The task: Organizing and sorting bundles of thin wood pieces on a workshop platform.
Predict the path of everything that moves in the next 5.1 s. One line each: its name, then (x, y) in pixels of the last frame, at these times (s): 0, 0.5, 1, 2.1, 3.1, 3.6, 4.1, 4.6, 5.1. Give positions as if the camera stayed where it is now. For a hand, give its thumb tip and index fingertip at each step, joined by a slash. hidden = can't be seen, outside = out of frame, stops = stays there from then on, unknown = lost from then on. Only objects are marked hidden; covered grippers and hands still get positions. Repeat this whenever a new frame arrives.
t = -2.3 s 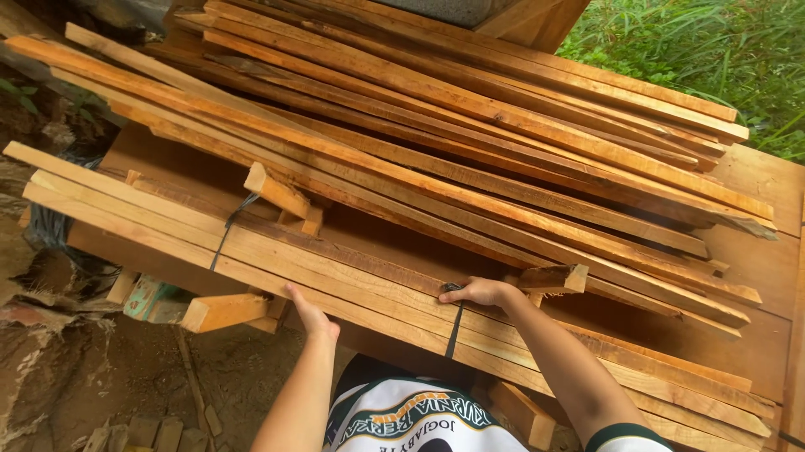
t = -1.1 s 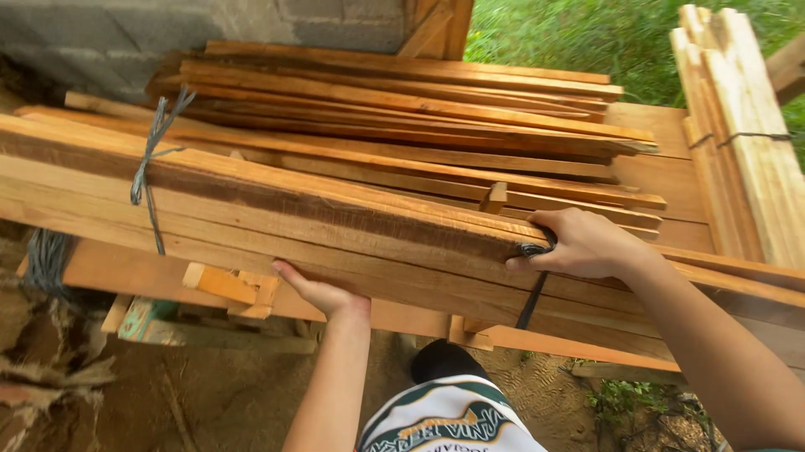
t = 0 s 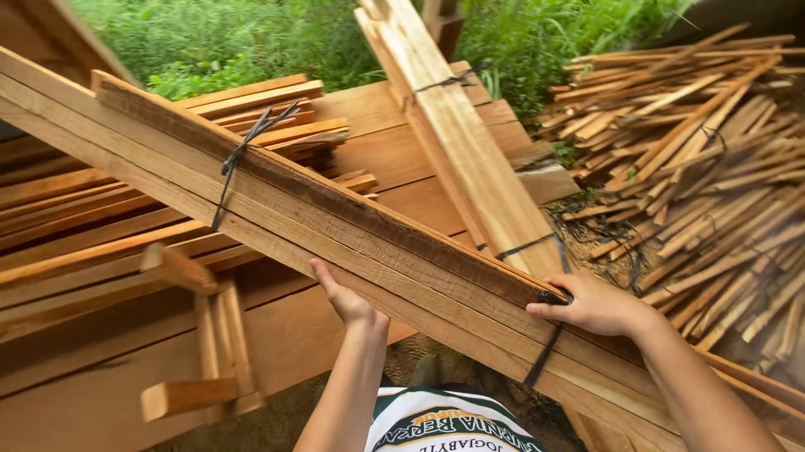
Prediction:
tied bundle of wood strips: (384, 257) (465, 213) (469, 188) (472, 180) (465, 173) (454, 173) (459, 166) (463, 165) (463, 161)
left hand: (308, 269)/(333, 255) (412, 185)/(426, 190) (429, 145)/(432, 166) (437, 155)/(429, 166) (467, 280)/(476, 297) (463, 270)/(482, 283) (468, 273)/(485, 285) (473, 277)/(490, 286) (488, 313)/(485, 327)
right hand: (527, 311)/(543, 300) (563, 280)/(571, 299) (528, 254)/(531, 280) (529, 243)/(528, 276) (555, 276)/(535, 289) (542, 279)/(524, 287) (549, 269)/(529, 280) (551, 264)/(531, 279) (564, 319)/(566, 326)

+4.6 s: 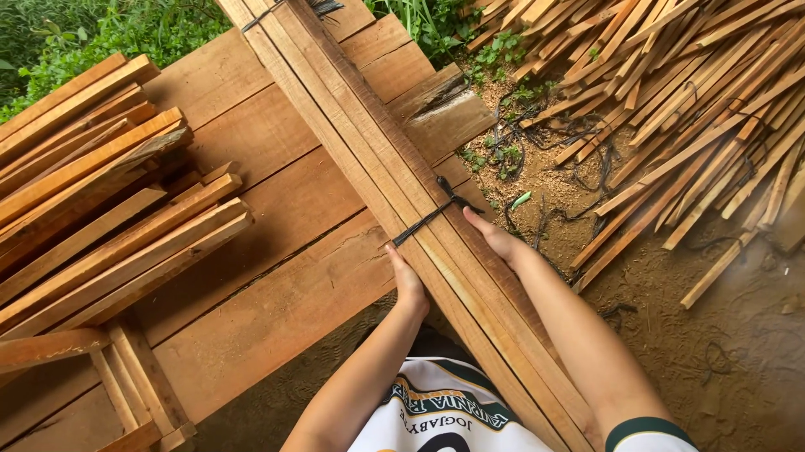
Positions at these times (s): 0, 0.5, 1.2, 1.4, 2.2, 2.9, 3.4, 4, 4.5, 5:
tied bundle of wood strips: (348, 119) (336, 125) (352, 186) (363, 193) (358, 181) (343, 142) (340, 126) (339, 121) (352, 139) (350, 134)
left hand: (385, 248)/(412, 245) (395, 292)/(408, 294) (429, 339)/(421, 321) (432, 335)/(421, 318) (435, 334)/(431, 312) (371, 240)/(375, 239) (368, 167)/(360, 181) (321, 140)/(332, 164) (308, 168)/(338, 173) (307, 159)/(337, 166)
right hand: (469, 208)/(457, 223) (487, 265)/(499, 263) (493, 315)/(496, 297) (500, 308)/(495, 294) (499, 298)/(491, 288) (451, 217)/(453, 220) (414, 172)/(425, 180) (388, 121)/(395, 134) (396, 113)/(381, 136) (389, 118)/(386, 140)

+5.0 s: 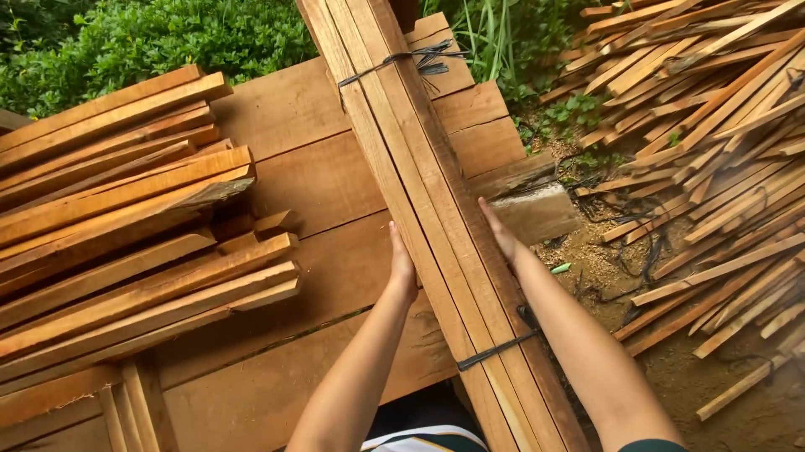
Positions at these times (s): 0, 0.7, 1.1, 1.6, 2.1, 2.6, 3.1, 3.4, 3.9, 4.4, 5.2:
tied bundle of wood strips: (431, 201) (510, 55) stops
long orange wood strip: (69, 211) (69, 211) (69, 211) (69, 211) (69, 211) (69, 211) (69, 211) (69, 211) outside outside outside
left hand: (384, 223)/(404, 225) (248, 291)/(202, 258) (79, 381)/(39, 343) outside outside outside outside outside outside outside outside
right hand: (478, 196)/(461, 208) (345, 274)/(374, 230) (167, 363)/(187, 307) (33, 415)/(45, 360) outside outside outside outside/(13, 296) (8, 290)/(36, 260) outside outside

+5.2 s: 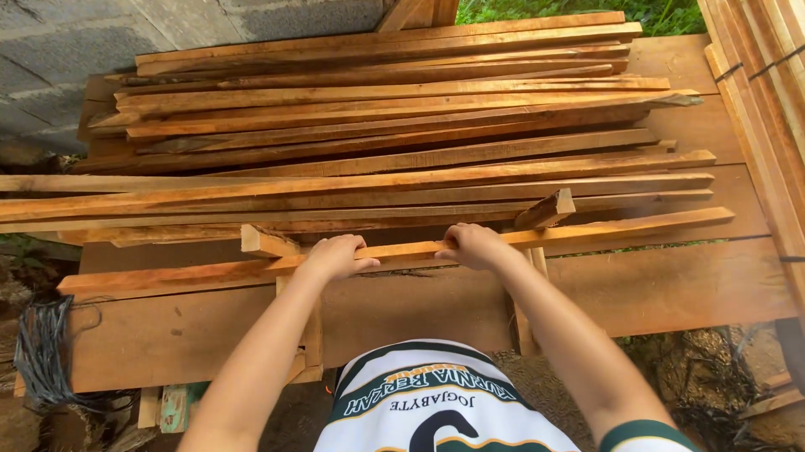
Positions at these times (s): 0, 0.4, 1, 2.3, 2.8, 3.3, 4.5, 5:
long orange wood strip: (405, 251) (404, 255) (410, 295) (415, 315) (414, 312) (413, 312) (420, 326) (420, 326)
long wood strip with split end: (390, 92) (390, 92) (390, 92) (390, 92) (390, 92) (390, 92) (395, 105) (405, 124)
left hand: (375, 262)/(362, 255) (370, 268)/(365, 253) (372, 305)/(364, 292) (377, 326)/(366, 318) (386, 317)/(378, 307) (388, 317)/(377, 308) (363, 106)/(346, 93) (346, 140)/(339, 123)
right hand: (439, 258)/(449, 244) (433, 264)/(438, 245) (435, 301)/(439, 285) (435, 319)/(446, 299) (431, 310)/(442, 300) (430, 311)/(442, 301) (439, 113)/(455, 93) (451, 136)/(463, 120)

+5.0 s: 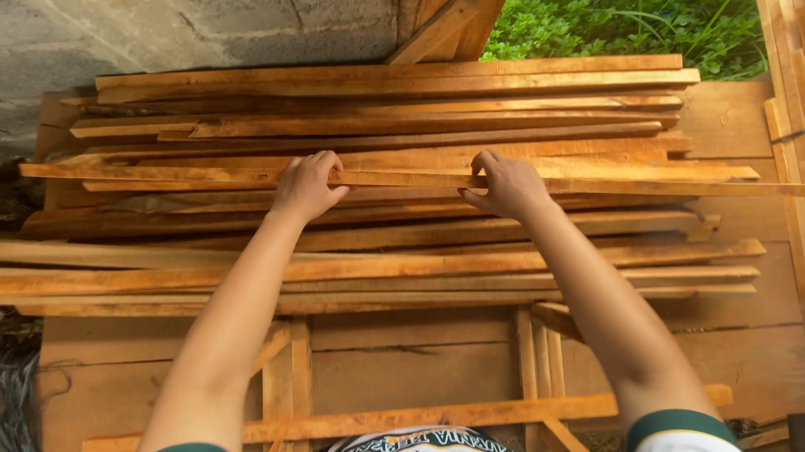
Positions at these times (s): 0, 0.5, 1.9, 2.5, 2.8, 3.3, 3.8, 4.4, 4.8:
long wood strip with split end: (413, 178) (407, 363) (406, 352) (408, 385) (410, 388) (409, 389) (406, 385) (403, 398) (403, 398)
left hand: (343, 191)/(335, 172) (353, 336)/(331, 350) (370, 357)/(351, 326) (372, 383)/(355, 353) (374, 389)/(355, 363) (371, 387)/(356, 356) (373, 382)/(355, 353) (384, 370)/(365, 357) (386, 228)/(382, 224)
right hand: (466, 193)/(480, 173) (469, 338)/(491, 341) (438, 335)/(444, 319) (444, 372)/(451, 355) (442, 381)/(456, 361) (439, 373)/(448, 355) (429, 373)/(448, 354) (425, 348)/(430, 339) (426, 202)/(433, 197)

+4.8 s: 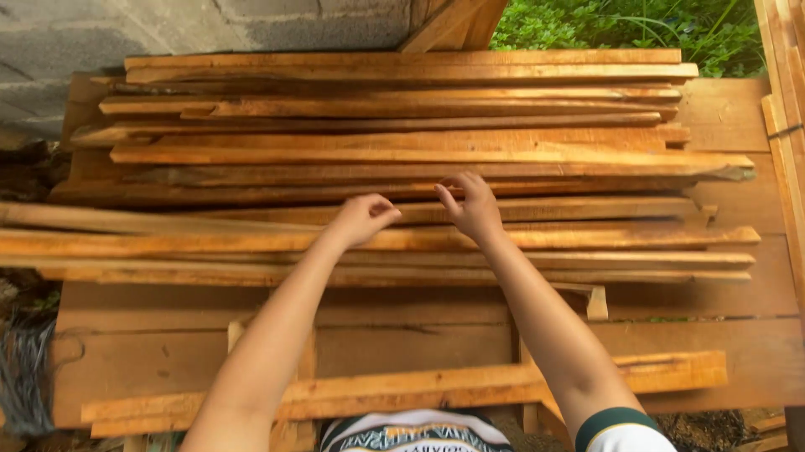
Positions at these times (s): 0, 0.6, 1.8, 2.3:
shorter brown wood strip: (421, 123) (427, 128) (426, 322) (420, 313)
left hand: (397, 215)/(392, 211) (364, 138)/(357, 124) (382, 335)/(371, 318) (386, 325)/(369, 298)
right hand: (437, 190)/(444, 185) (470, 135)/(478, 121) (438, 337)/(443, 314) (428, 317)/(441, 298)

